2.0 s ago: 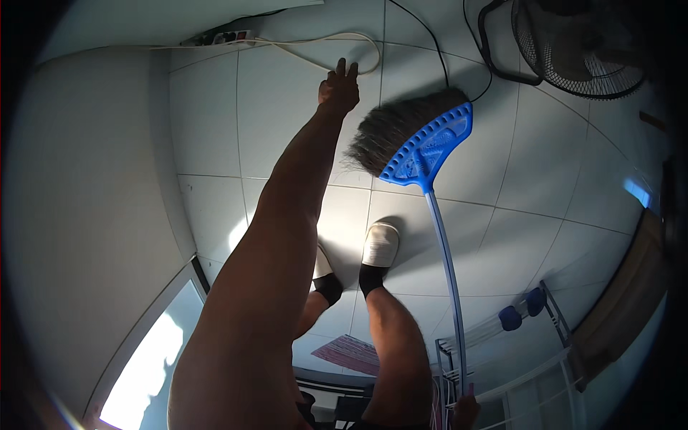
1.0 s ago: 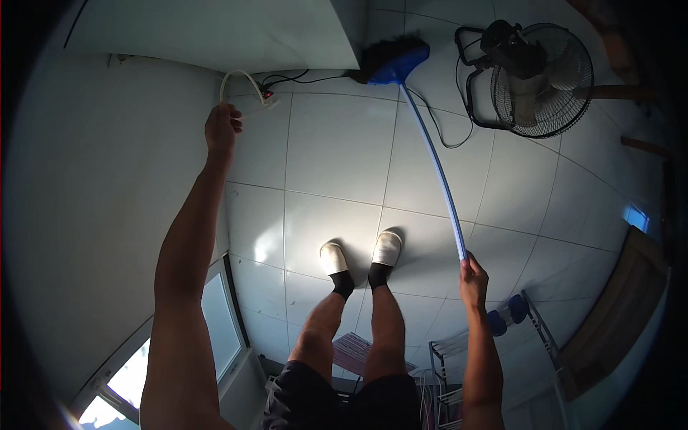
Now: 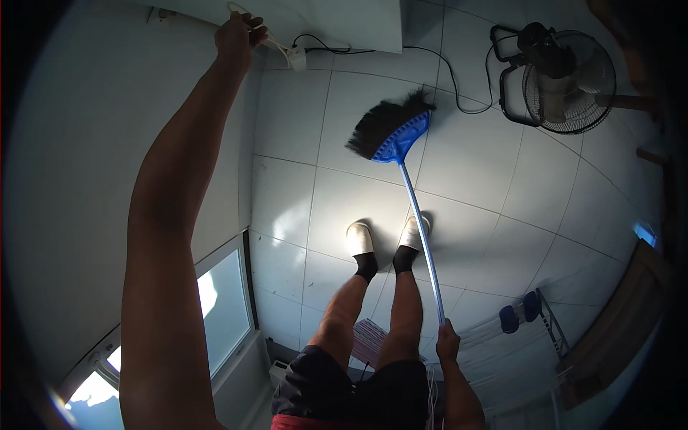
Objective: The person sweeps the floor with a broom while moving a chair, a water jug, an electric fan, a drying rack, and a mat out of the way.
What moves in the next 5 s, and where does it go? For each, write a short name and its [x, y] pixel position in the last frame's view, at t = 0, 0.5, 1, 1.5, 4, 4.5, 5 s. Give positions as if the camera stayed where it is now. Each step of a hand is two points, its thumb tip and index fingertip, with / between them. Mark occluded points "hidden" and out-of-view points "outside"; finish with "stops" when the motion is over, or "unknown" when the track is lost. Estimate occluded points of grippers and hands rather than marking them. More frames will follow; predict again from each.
blue broom with black bristles: [401, 161] [294, 146] [284, 154] [323, 116] [349, 341] [317, 272] [325, 247]
white power strip with cord: [297, 58] [291, 58] [308, 64] [327, 71] [344, 49] stops
pink striped mat: [369, 342] [369, 342] [369, 342] [369, 342] [369, 342] [369, 342] [379, 364]
left hand: [238, 13]/[251, 17] outside/[255, 1] [328, 17]/[337, 27] [416, 140]/[409, 130] unknown
right hand: [442, 318]/[444, 312] [401, 272]/[402, 267] [386, 268]/[388, 262] [401, 280]/[401, 277] [380, 263]/[378, 252] [442, 235]/[434, 219] [435, 227]/[451, 219]

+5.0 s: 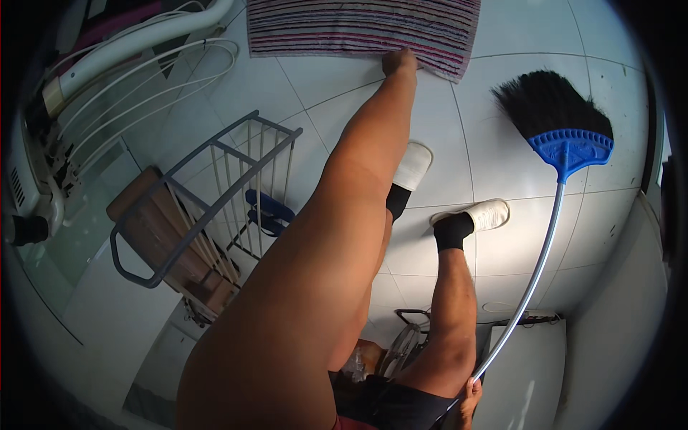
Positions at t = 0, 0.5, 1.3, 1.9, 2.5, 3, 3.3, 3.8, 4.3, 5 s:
blue broom with black bristles: [562, 178] [579, 188] [576, 193] [634, 308] [638, 300] [640, 257] hidden [635, 266] [635, 287] hidden
pink striped mat: [363, 27] [384, 147] [409, 251] [606, 346] [615, 378] [589, 372] [601, 374] hidden hidden hidden
left hand: [403, 51]/[399, 58] [362, 138]/[363, 143] [321, 276]/[314, 268] [575, 360]/[569, 359] [586, 394]/[582, 396] [557, 397]/[545, 387] [566, 421]/[553, 404] unknown
right hand: [472, 379]/[464, 382] [481, 392]/[469, 397] [569, 361]/[566, 366] [632, 290]/[630, 283] [613, 368]/[611, 368] [631, 313]/[628, 310] [625, 362]/[626, 360] [634, 326]/[634, 327] unknown

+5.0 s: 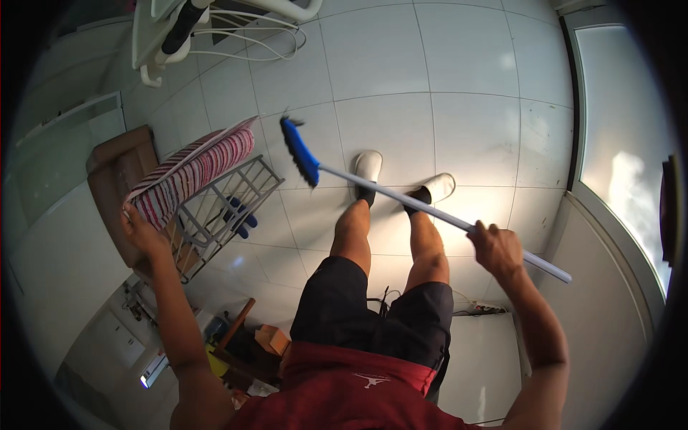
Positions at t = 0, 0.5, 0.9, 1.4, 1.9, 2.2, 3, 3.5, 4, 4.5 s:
blue broom with black bristles: [319, 166] [466, 76] [373, 59] outside outside [548, 0] [552, 73] [468, 19] [448, 41] [577, 111]
pink striped mat: [193, 172] [223, 183] [280, 148] [310, 151] [327, 122] [331, 111] [309, 89] [333, 44] stops
left hand: [126, 204]/[129, 197] [133, 209]/[139, 202] [216, 155]/[212, 154] [275, 144]/[272, 147] [276, 131]/[273, 137] [284, 119]/[281, 122] [233, 93]/[234, 92] [282, 154]/[281, 148] [266, 171]/[266, 173] [317, 115]/[313, 126]
right hand: [472, 235]/[482, 232] [592, 219]/[597, 219] [511, 148]/[518, 156] [470, 59]/[478, 73] [567, 81]/[563, 96] [553, 125]/[545, 142] [530, 257]/[527, 257] [530, 191]/[527, 196] [500, 249]/[504, 254] [551, 298]/[551, 300]

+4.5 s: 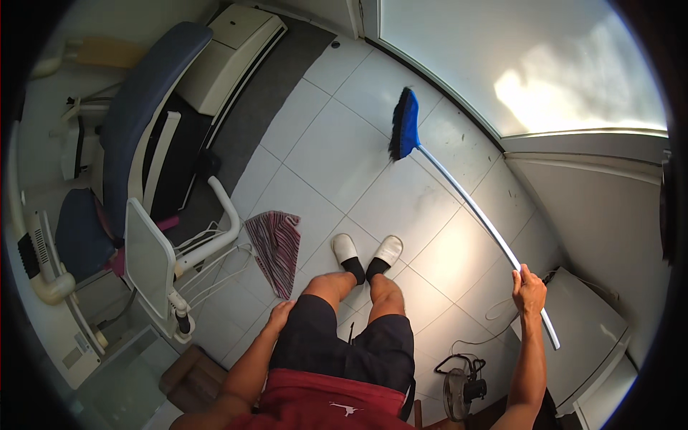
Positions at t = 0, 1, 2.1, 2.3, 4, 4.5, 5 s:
blue broom with black bristles: [418, 145] [259, 6] [306, 24] [324, 39] [489, 187] [497, 190] [415, 139]
left hand: [292, 300]/[296, 304] [318, 225]/[297, 215] [306, 223]/[287, 211] [308, 230]/[290, 214] unknown
right hand: [517, 271]/[522, 270] [381, 59]/[389, 53] [436, 127]/[436, 120] [421, 139]/[423, 148] [431, 310]/[427, 312] [427, 315]/[423, 317] [414, 282]/[410, 288]

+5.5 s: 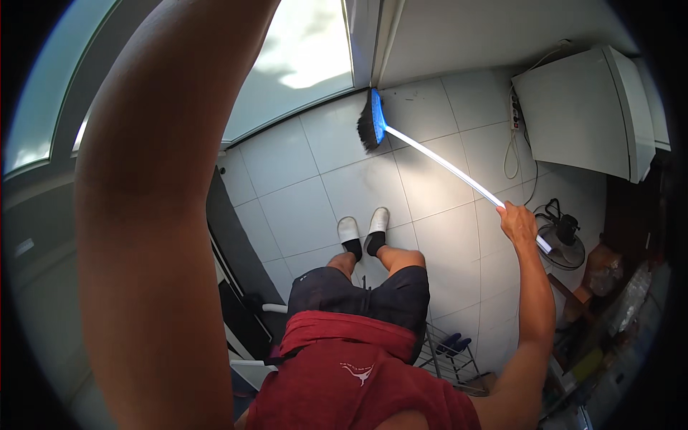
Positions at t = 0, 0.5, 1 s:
blue broom with black bristles: [385, 127] [321, 196] [419, 135]
right hand: [499, 211]/[507, 213] [440, 237]/[446, 238] [531, 168]/[534, 166]

